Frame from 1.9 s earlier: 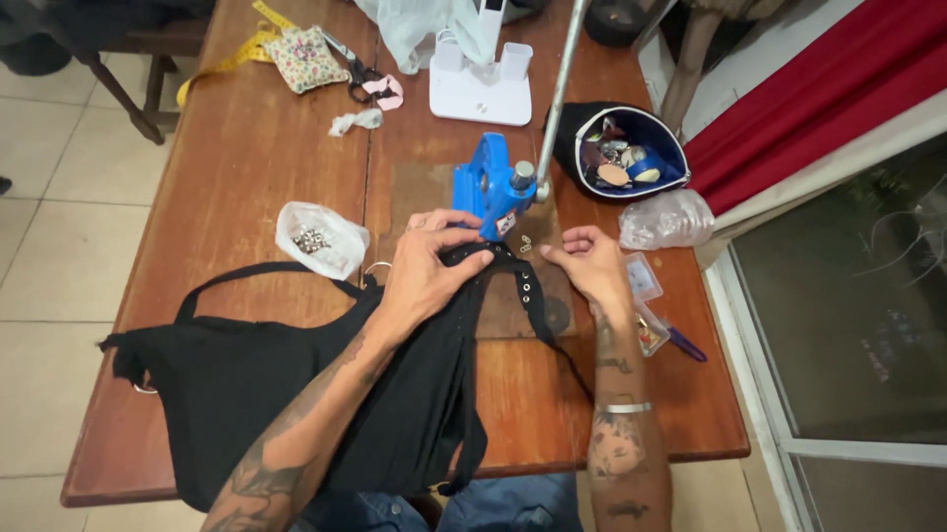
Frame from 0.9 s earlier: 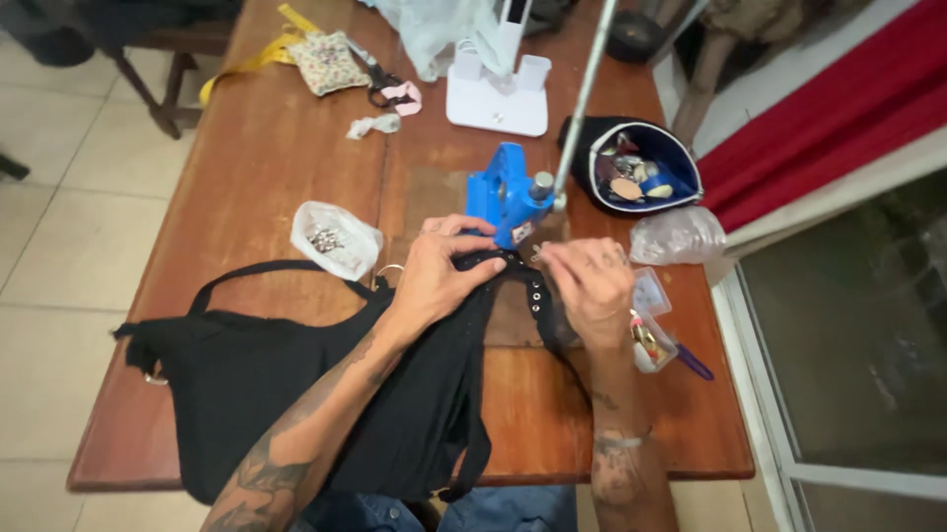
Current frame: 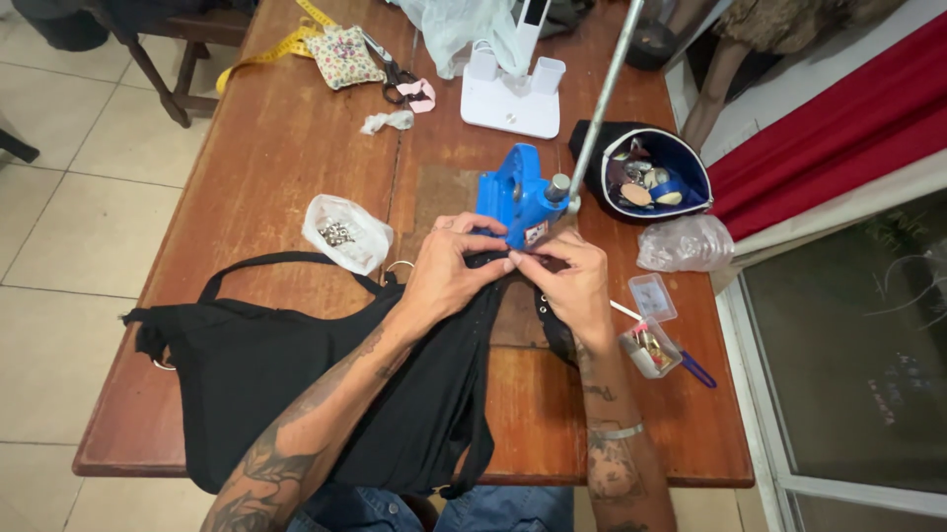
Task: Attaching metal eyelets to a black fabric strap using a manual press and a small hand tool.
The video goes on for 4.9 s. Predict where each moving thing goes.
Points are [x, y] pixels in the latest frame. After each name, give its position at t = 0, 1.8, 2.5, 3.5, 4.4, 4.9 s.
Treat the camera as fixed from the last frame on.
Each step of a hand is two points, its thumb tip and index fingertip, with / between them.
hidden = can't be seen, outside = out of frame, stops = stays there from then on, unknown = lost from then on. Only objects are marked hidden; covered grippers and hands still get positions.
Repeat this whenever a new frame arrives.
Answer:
black fabric top with straps: [329, 390] [330, 392] [327, 391] [332, 386] [349, 387] [336, 395]
metal lever of blue eyelet press: [607, 86] hidden [574, 307] hidden [608, 91] [608, 91]
left hand: [511, 268]/[510, 248] [510, 268]/[510, 250] [509, 270]/[509, 253] [507, 274]/[510, 251] [493, 244]/[492, 258] [491, 317]/[478, 309]

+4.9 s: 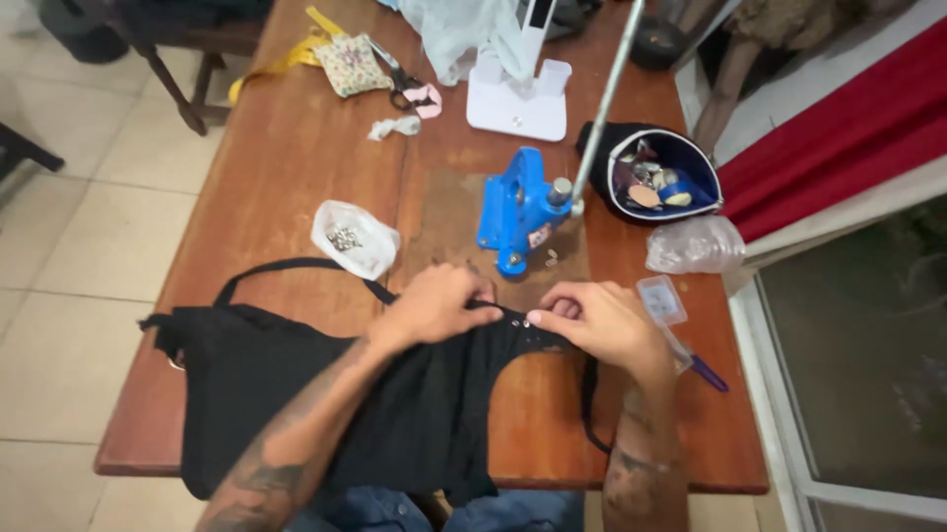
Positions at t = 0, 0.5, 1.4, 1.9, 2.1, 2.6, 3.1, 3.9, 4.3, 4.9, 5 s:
black fabric top with straps: [348, 396] [338, 394] [343, 393] [339, 399] [339, 395] [344, 394] [341, 395] [347, 398] [368, 388] stops
left hand: [500, 318]/[487, 310] [510, 315]/[490, 309] [507, 318]/[489, 317] [510, 317]/[490, 309] [512, 314]/[490, 309] [506, 314]/[491, 309] [502, 316]/[500, 308] [501, 307]/[502, 302] [499, 271]/[493, 273] [507, 246]/[498, 259] [507, 244]/[496, 256]
right hand: [532, 317]/[539, 313] [347, 247]/[345, 241] [366, 266]/[359, 252] [509, 258]/[525, 254] [510, 258]/[524, 254] [572, 259]/[582, 247] [562, 276]/[565, 264] [562, 266]/[563, 256] [531, 268]/[524, 279] [527, 251]/[526, 258] [527, 251]/[526, 256]

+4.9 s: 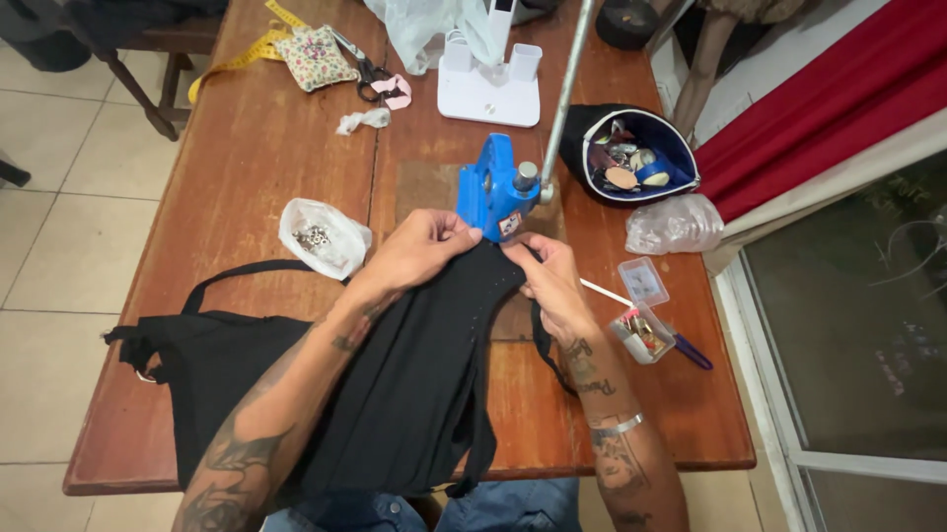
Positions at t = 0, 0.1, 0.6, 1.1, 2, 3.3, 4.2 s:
left hand: [477, 236]/[469, 249] [477, 233]/[467, 247] [477, 239]/[470, 248] [479, 246]/[465, 242] [488, 254]/[485, 237] stops

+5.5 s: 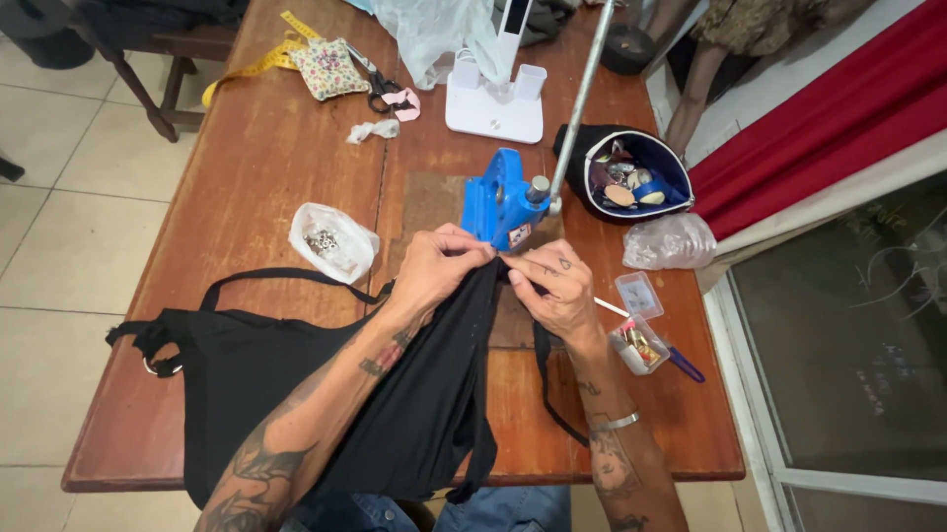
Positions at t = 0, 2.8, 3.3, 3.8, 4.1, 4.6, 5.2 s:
black fabric top with straps: [337, 393] [335, 390] [342, 389] [356, 388] [352, 395] [350, 394] [341, 394]
metal lever of blue eyelet press: [586, 86] [605, 220] [581, 119] stops
left hand: [493, 254]/[492, 247] [493, 273]/[491, 254] [482, 274]/[482, 238] [477, 256]/[474, 257] [479, 284]/[478, 281] [498, 300]/[499, 303] [452, 300]/[446, 303]
right hand: [512, 270]/[504, 262] [653, 183]/[682, 157] [561, 163]/[577, 129] [512, 251]/[514, 254] [519, 288]/[523, 287] [503, 303]/[500, 304] [555, 344]/[552, 334]

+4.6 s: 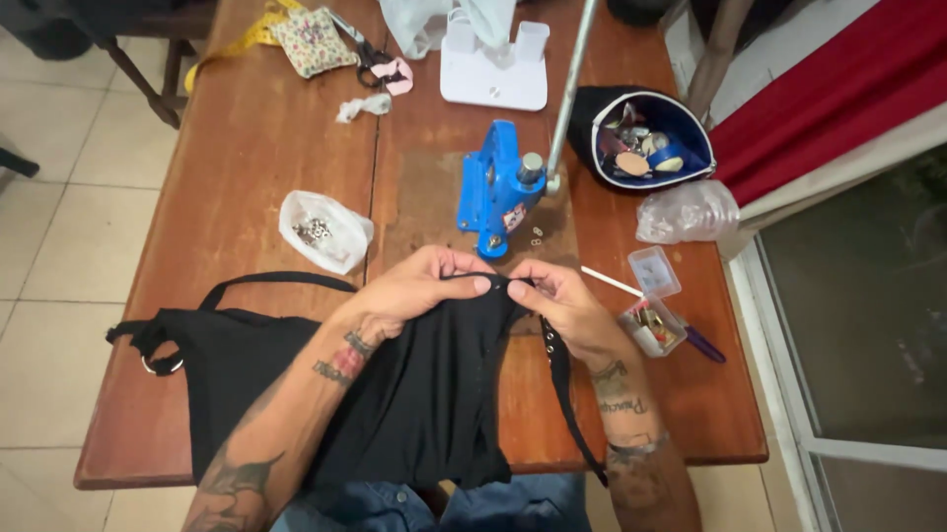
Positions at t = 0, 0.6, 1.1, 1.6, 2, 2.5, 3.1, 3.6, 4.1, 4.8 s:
black fabric top with straps: [343, 387] [336, 386] [330, 401] [307, 419] [303, 408] stops
purple-handled thread snips: [697, 341] [697, 341] [697, 341] [697, 341] [697, 341] [755, 327] [538, 316] [522, 311] [520, 312] [514, 318]
left hand: [495, 284]/[497, 287] [447, 285]/[442, 288] [474, 315]/[467, 295] [518, 301]/[513, 306] [500, 289]/[498, 293] [479, 271]/[481, 285] [487, 284]/[485, 278] [491, 292]/[488, 285] stops
right hand: [502, 285]/[499, 287] [561, 327]/[557, 315] [564, 313]/[555, 292] [521, 276]/[524, 249] [703, 332]/[707, 311] [745, 334]/[758, 334] [525, 326]/[532, 302] [511, 320]/[516, 308] [507, 319]/[516, 312] [502, 322]/[510, 316]

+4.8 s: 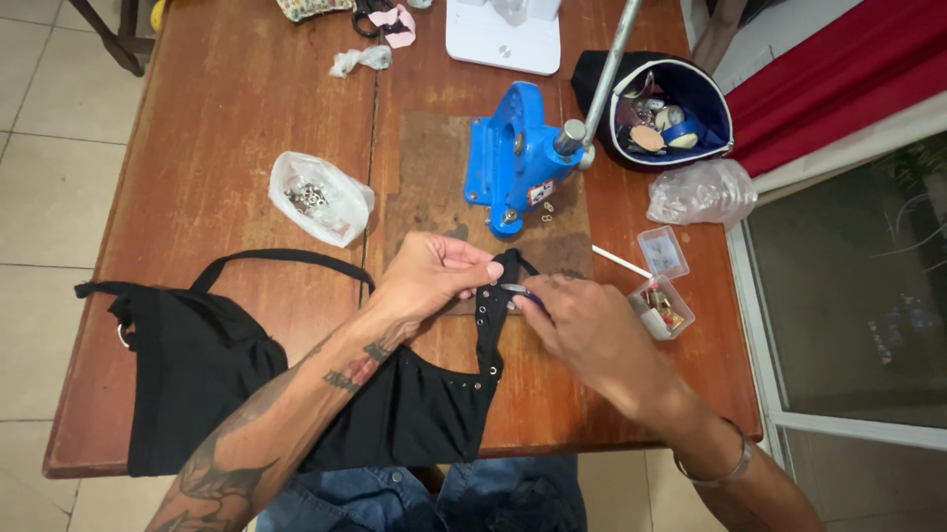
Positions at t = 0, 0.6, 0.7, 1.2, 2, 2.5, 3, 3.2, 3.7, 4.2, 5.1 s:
black fabric top with straps: [293, 387] [294, 388] [297, 388] [300, 389] [304, 390] [300, 392] [302, 391] [302, 391] [301, 391] [300, 392] [298, 337]
purple-handled thread snips: [528, 297] [557, 256] [565, 254] [584, 294] [556, 321] [553, 322] [548, 322] [548, 322] [556, 343] [579, 319] [649, 292]
left hand: [501, 276]/[497, 267] [507, 278]/[505, 268] [515, 285]/[514, 275] [511, 278]/[508, 276] [516, 295]/[511, 284] [513, 294]/[510, 285] [517, 300]/[512, 291] [518, 300]/[513, 293] [521, 291]/[515, 297] [530, 307]/[528, 296] [295, 180]/[248, 193]
right hand: [514, 301]/[521, 294] [516, 262]/[525, 259] [523, 256]/[532, 254] [569, 293]/[574, 281] [544, 330]/[556, 325] [542, 330]/[555, 329] [542, 331]/[562, 336] [544, 332]/[561, 335] [543, 353]/[561, 351] [546, 314]/[549, 303] [615, 263]/[624, 288]

